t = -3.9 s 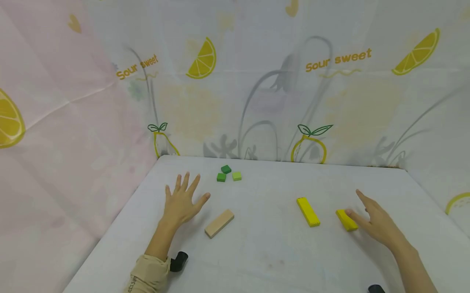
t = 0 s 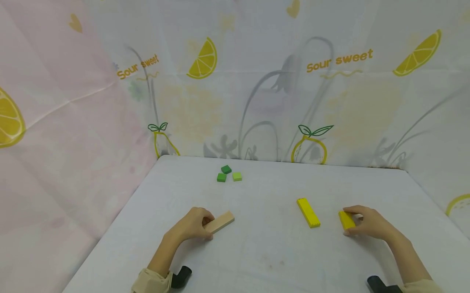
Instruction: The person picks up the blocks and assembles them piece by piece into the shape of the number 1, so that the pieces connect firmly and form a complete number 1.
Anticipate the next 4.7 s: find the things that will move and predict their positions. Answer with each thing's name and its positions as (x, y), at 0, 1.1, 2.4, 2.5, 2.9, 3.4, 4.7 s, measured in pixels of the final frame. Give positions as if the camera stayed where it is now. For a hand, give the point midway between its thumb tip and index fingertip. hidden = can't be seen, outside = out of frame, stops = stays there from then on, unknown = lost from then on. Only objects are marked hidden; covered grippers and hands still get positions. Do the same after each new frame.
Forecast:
natural wood rectangular block: (219, 223) (221, 225) (238, 227) (239, 228) (247, 229) (255, 231) (265, 235)
short yellow block: (347, 221) (347, 221) (336, 213) (334, 213) (330, 212) (327, 211) (305, 212)
left hand: (208, 231) (207, 230) (224, 229) (225, 229) (233, 231) (241, 231) (252, 236)
right hand: (342, 223) (344, 225) (333, 216) (332, 216) (327, 215) (323, 215) (303, 214)

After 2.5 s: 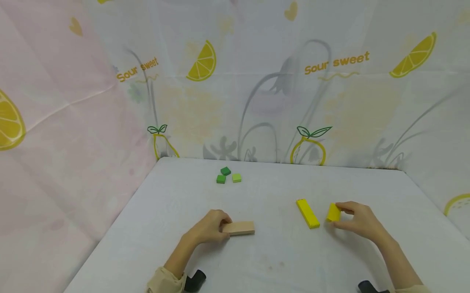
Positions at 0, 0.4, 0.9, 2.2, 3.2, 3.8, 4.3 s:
natural wood rectangular block: (239, 229) (247, 230) (254, 232) (265, 235) stops
short yellow block: (333, 213) (329, 212) (326, 212) (304, 213) (286, 217) (282, 218) (279, 219)
left hand: (225, 231) (233, 232) (241, 232) (252, 237) stops
right hand: (331, 217) (326, 216) (323, 216) (302, 214) (282, 220) (279, 221) (275, 221)

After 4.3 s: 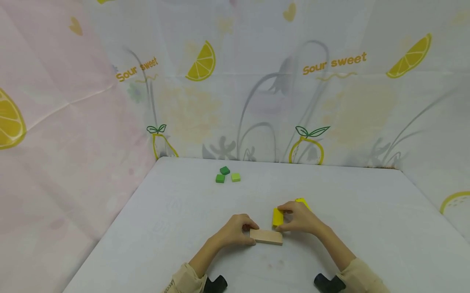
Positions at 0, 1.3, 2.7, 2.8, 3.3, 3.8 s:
short yellow block: (278, 217) (271, 218) (269, 221) (269, 221) (269, 221) hidden

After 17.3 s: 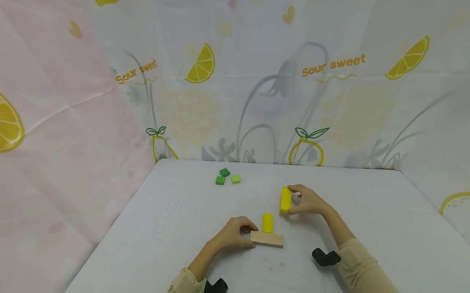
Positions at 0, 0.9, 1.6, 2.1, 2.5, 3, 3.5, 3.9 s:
long yellow block: (286, 200) (278, 197) (273, 197) (271, 197) stops
right hand: (284, 200) (277, 197) (272, 197) (269, 197) (267, 197) stops

